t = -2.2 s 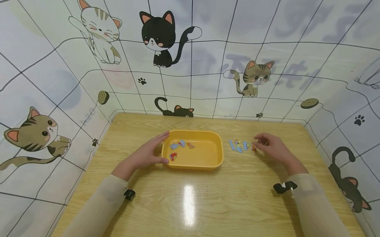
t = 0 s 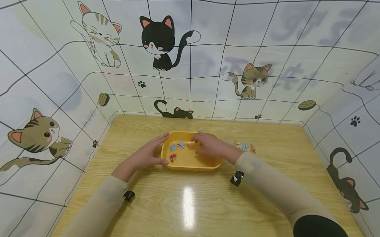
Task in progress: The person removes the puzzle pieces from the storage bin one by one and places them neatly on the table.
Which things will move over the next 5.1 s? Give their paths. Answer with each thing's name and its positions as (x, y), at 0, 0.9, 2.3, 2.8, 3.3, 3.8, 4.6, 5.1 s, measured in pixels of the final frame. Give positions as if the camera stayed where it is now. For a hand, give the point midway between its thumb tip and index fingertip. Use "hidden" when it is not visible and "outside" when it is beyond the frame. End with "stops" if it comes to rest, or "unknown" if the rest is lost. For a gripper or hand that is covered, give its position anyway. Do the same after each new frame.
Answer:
orange-brown puzzle piece: (190, 147) (190, 147) (196, 148) (209, 144) (224, 142) (240, 143) (255, 145) (260, 147)
right hand: (196, 147) (191, 150) (198, 149) (210, 145) (226, 144) (242, 145) (256, 146) (263, 147)

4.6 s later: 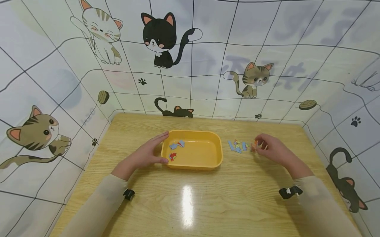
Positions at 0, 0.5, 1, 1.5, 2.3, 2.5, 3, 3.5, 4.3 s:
right hand: (257, 146) (263, 146) (263, 148) (261, 148) (260, 147) (256, 145) (235, 139) (210, 140) (187, 145)

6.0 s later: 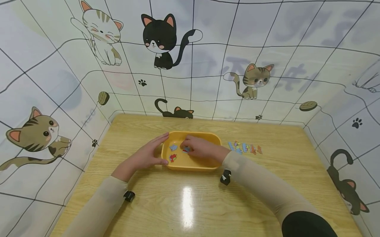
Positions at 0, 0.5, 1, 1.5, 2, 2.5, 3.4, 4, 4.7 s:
blue puzzle piece with red and white stripe: (186, 149) (186, 150) (185, 152) (184, 151) (184, 152) (186, 153) (204, 144) (227, 143) (258, 143)
right hand: (186, 151) (186, 152) (186, 153) (185, 153) (186, 153) (188, 155) (207, 146) (228, 145) (259, 145)

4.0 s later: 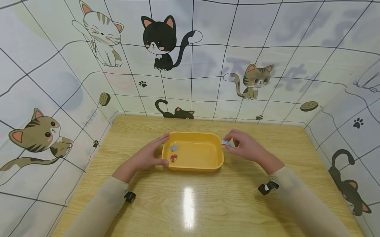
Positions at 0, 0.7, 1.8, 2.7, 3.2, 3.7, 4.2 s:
blue puzzle piece with red and white stripe: (227, 144) (258, 143) (269, 150) (267, 150) (266, 150) hidden hidden
right hand: (228, 145) (259, 145) (271, 151) (269, 150) (268, 149) (261, 144) (236, 140)

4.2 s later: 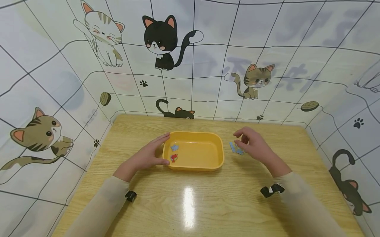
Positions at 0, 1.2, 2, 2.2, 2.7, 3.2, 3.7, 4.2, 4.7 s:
red puzzle piece: (175, 157) (175, 157) (175, 157) (174, 156) (175, 156) (175, 157) (179, 154) (189, 148) (201, 146)
right hand: (237, 140) (186, 153) (177, 158) (177, 158) (177, 159) (179, 159) (184, 155) (193, 150) (205, 148)

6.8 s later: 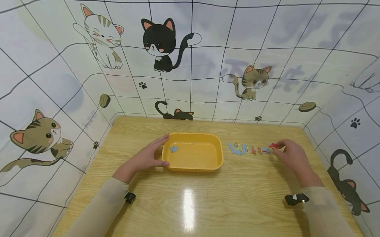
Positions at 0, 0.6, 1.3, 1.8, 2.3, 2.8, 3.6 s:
right hand: (277, 149) (279, 152) (279, 152) (278, 150) (266, 143) (234, 141) (192, 149)

